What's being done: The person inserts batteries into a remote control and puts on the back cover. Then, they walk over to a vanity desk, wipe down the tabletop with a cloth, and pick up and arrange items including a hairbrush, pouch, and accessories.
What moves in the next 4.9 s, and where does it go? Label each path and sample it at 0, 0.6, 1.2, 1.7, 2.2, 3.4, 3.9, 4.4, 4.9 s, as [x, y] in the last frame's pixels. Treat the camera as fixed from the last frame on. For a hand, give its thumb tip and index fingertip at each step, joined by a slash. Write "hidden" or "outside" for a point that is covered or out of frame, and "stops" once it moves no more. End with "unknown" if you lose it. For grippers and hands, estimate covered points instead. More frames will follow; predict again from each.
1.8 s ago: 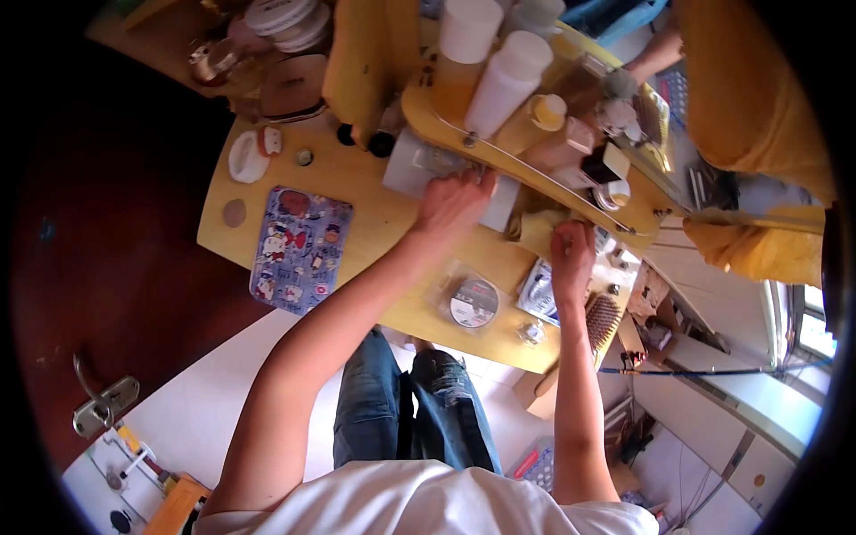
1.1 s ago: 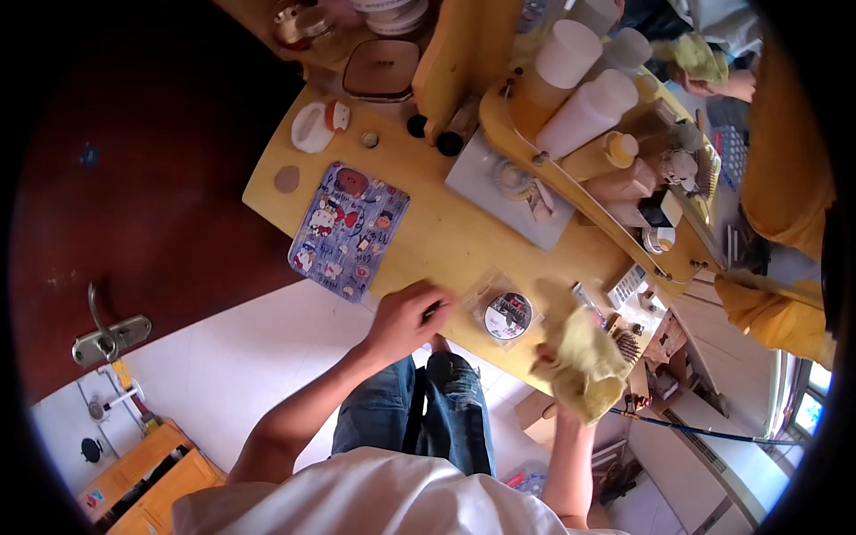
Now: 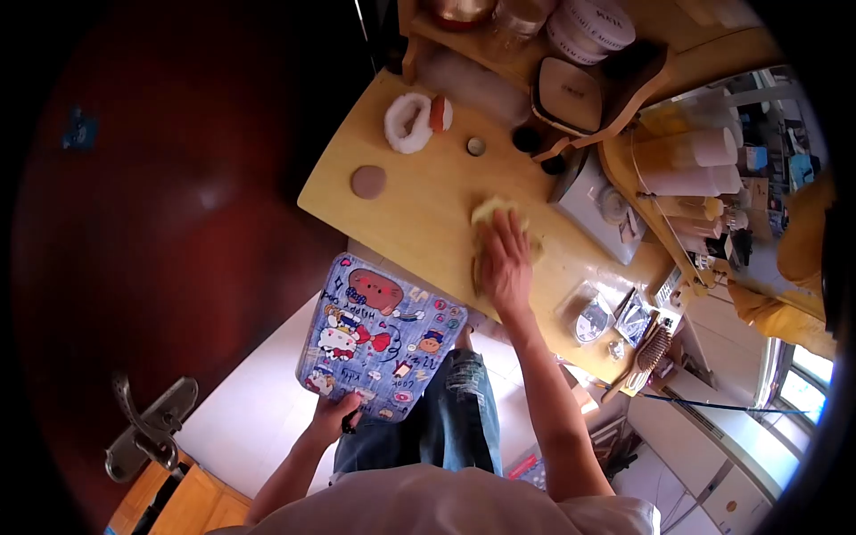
yellow cleaning cloth: [500, 238] [509, 273] [509, 273] [553, 266] [520, 295] [571, 393] [605, 376] [587, 310] [610, 321]
blue cartoon-print pouch: [381, 337] [371, 334] [398, 339] [422, 342] [392, 299] [477, 266] stops
black polka-dot hair tie: [350, 423] [343, 414] [362, 427] [392, 434] [356, 397] [534, 384] [580, 324] [544, 298] [533, 322]
small round metal cap: [476, 146] [516, 210] [628, 286] stops
fishing line spool in clear case: [591, 318] [591, 318] [591, 318] [591, 318] [591, 318] [591, 318] [575, 340] [551, 316] [569, 313]
left hand: [356, 397]/[354, 373] [346, 389]/[346, 371] [360, 395]/[361, 374] [386, 403]/[390, 383] [353, 355]/[360, 347] [554, 391]/[543, 371] [563, 367]/[598, 310] [530, 345]/[571, 280] [536, 331]/[559, 283]
right hand: [492, 250]/[486, 225] [513, 217]/[523, 201] [568, 306]/[584, 279] [533, 261]/[553, 230] [505, 311]/[521, 280] [577, 417]/[584, 400] [602, 400]/[619, 375] [580, 322]/[587, 293] [609, 317]/[623, 292]

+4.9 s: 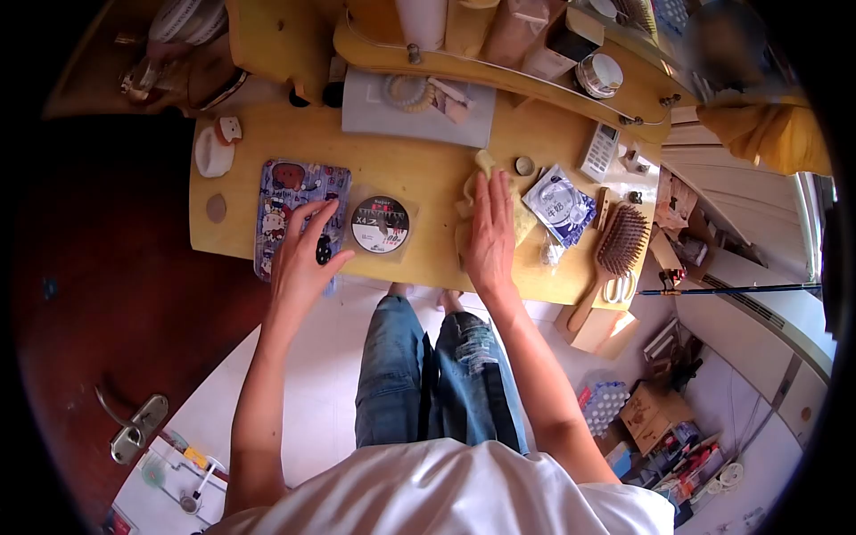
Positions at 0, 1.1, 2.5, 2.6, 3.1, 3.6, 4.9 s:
yellow cleaning cloth: [492, 214] [409, 264] [534, 304] [536, 303] [539, 303] [544, 306] [612, 318]
black polka-dot hair tie: [322, 249] [339, 228] hidden hidden hidden hidden hidden
fishing line spool in clear case: [380, 225] [371, 207] [446, 204] stops
purple and white sachets: [559, 206] [559, 206] [588, 155] [584, 143] [584, 126] [562, 116] [562, 116]
left hand: [345, 256]/[333, 202] [361, 248]/[352, 169] [568, 172]/[581, 125] [564, 158]/[574, 113] [561, 134]/[582, 107] [608, 174]/[593, 136] [424, 296]/[416, 296]
right hand: [475, 210]/[482, 173] [379, 286]/[367, 266] [510, 321]/[508, 298] [512, 321]/[511, 298] [513, 321]/[511, 301] [515, 329]/[513, 308] [619, 328]/[624, 304]

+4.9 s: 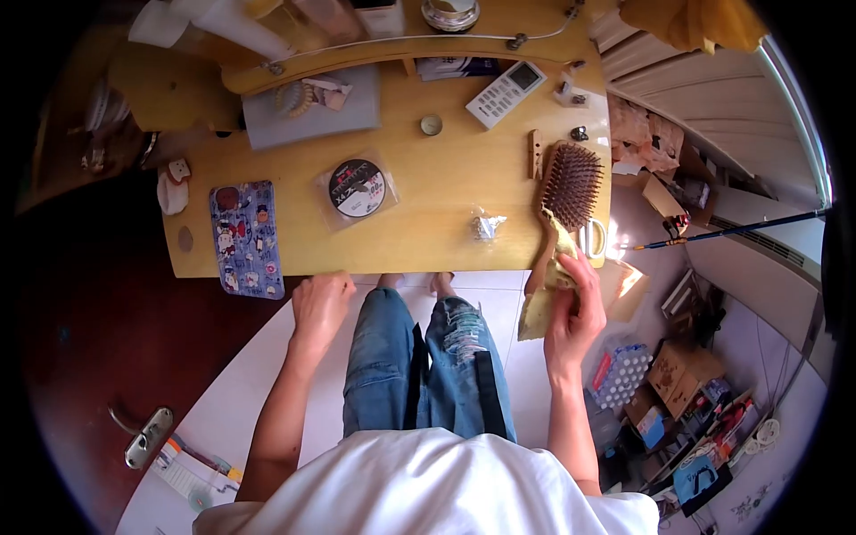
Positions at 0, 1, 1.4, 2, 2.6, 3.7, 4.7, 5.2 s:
yellow cleaning cloth: [548, 278] [515, 252] [504, 176] [477, 191] [476, 199] stops
black polka-dot hair tie: hidden hidden [383, 259] [350, 341] [332, 354] [328, 354] [304, 353] [308, 337]
small clear plastic bag of accessories: [486, 226] [478, 253] [400, 247] [372, 282] [393, 322] [396, 344] [385, 333] [388, 324]
left hand: [352, 286]/[345, 288] [471, 261]/[467, 232] [404, 260]/[385, 238] [350, 295]/[404, 294] [363, 353]/[364, 339] [365, 351]/[364, 346] [325, 343]/[331, 345] [337, 333]/[333, 334]
right hand: [570, 290]/[566, 259] [523, 254]/[520, 211] [480, 194]/[481, 152] [452, 207]/[453, 167] [415, 348]/[413, 323] [389, 374]/[395, 318] [396, 343]/[389, 295] [396, 341]/[387, 297]

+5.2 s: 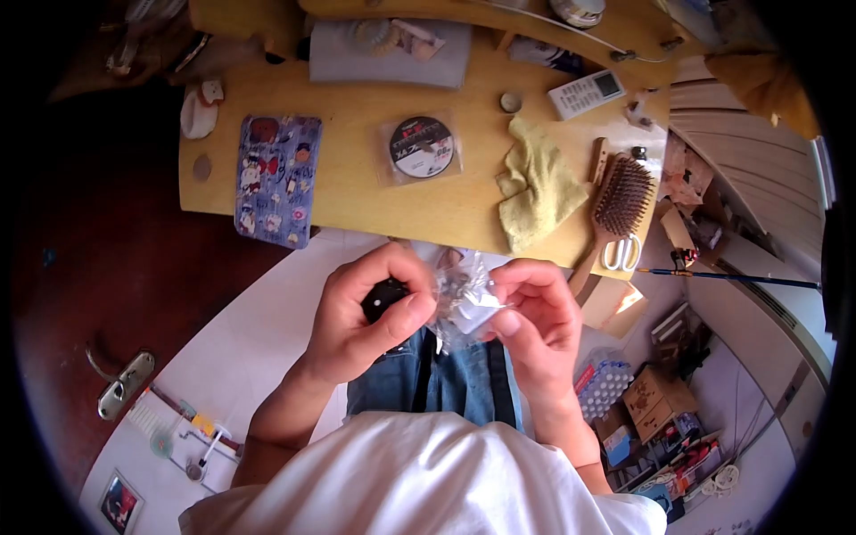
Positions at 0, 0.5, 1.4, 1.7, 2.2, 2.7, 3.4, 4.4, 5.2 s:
black polka-dot hair tie: [385, 302] [384, 281] [406, 291] [403, 292] [431, 291] [408, 293] [460, 308] [429, 298] [405, 296]
small clear plastic bag of accessories: [464, 300] [628, 171] [607, 130] stops
small brown hair clip: [646, 122] [646, 122] [648, 113] [649, 111] [647, 30] [640, 29] stops
small black claw clip: [638, 154] [638, 154] [638, 154] [638, 154] [638, 154] [638, 154] [641, 148] [677, 57] [657, 60]
left hand: [428, 303]/[416, 303] [422, 272]/[416, 267] [441, 281]/[434, 278] [437, 278]/[435, 274] [467, 285]/[461, 279] [445, 282]/[440, 280] [496, 295]/[486, 293] [462, 295]/[458, 291] [439, 293]/[437, 288]
right hand: [496, 320]/[489, 271] [648, 184]/[652, 170] [627, 116]/[664, 83] [641, 109]/[655, 101] [653, 32]/[653, 19] [702, 92]/[697, 86] [644, 151]/[652, 144] [680, 74]/[680, 48] [714, 92]/[723, 58]

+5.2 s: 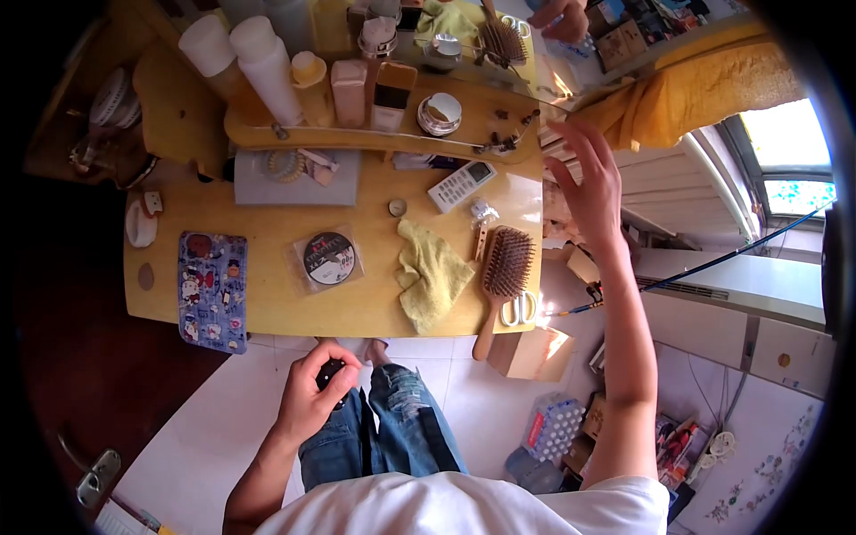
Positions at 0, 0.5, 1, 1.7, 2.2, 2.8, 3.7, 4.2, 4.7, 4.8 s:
black polka-dot hair tie: [332, 379] [347, 376] [344, 376] [339, 377] [349, 370] [375, 370] [361, 372] [450, 274] [436, 290] [437, 290]
white remote control: [461, 185] [461, 185] [461, 185] [461, 185] [461, 185] [461, 185] [481, 217] stops
small clear plastic bag of accessories: [483, 210] [483, 210] [483, 210] [483, 210] [484, 210] [521, 185] stops
right hand: [555, 158]/[558, 127] [514, 201]/[521, 173] [524, 148]/[517, 135] [529, 161]/[535, 135] [485, 232]/[492, 209] [493, 207]/[483, 184] [511, 231]/[501, 207] [473, 255]/[496, 242] [487, 256]/[493, 251] [496, 256]/[500, 253]

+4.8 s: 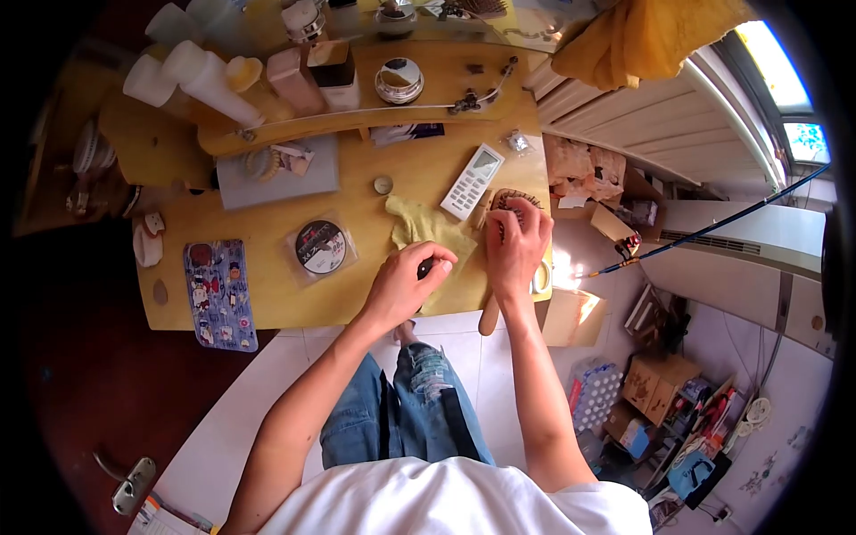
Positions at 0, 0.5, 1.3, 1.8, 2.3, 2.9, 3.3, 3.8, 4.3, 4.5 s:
yellow cleaning cloth: [428, 241] [428, 241] [428, 241] [428, 241] [428, 241] [428, 241] [428, 241] [428, 241] [433, 269] [534, 259]
black polka-dot hair tie: [425, 267] [417, 293] [415, 313] [417, 297] [401, 304] [405, 363] [364, 391] [365, 412] [319, 426] [299, 426]
wooden clothespin: [483, 207] [480, 214] [464, 249] [454, 243] [431, 288] [405, 326] [345, 360] [336, 384] [287, 400] [264, 401]
wooden paddle hairbrush: [512, 237] [512, 237] [512, 237] [512, 237] [512, 237] [517, 249] [339, 306] [318, 327] [267, 351] [242, 354]
white-handled scissors: [539, 273] [539, 273] [539, 273] [539, 273] [539, 273] [539, 273] [535, 270] [382, 346] [326, 393] [303, 394]
left hand: [448, 263]/[449, 259] [438, 273]/[445, 284] [435, 275]/[448, 278] [428, 288]/[426, 264] [430, 296]/[426, 286] [431, 318]/[442, 321] [383, 355]/[384, 358] [373, 373]/[367, 332] [316, 390]/[322, 383] [291, 392]/[298, 384]
right hand: [492, 223]/[495, 219] [482, 228]/[488, 216] [468, 269]/[472, 250] [458, 275]/[455, 254] [429, 319]/[443, 291] [478, 332]/[497, 314] [536, 297]/[548, 278] [404, 379]/[399, 357] [408, 306]/[404, 275] [512, 275]/[514, 257]

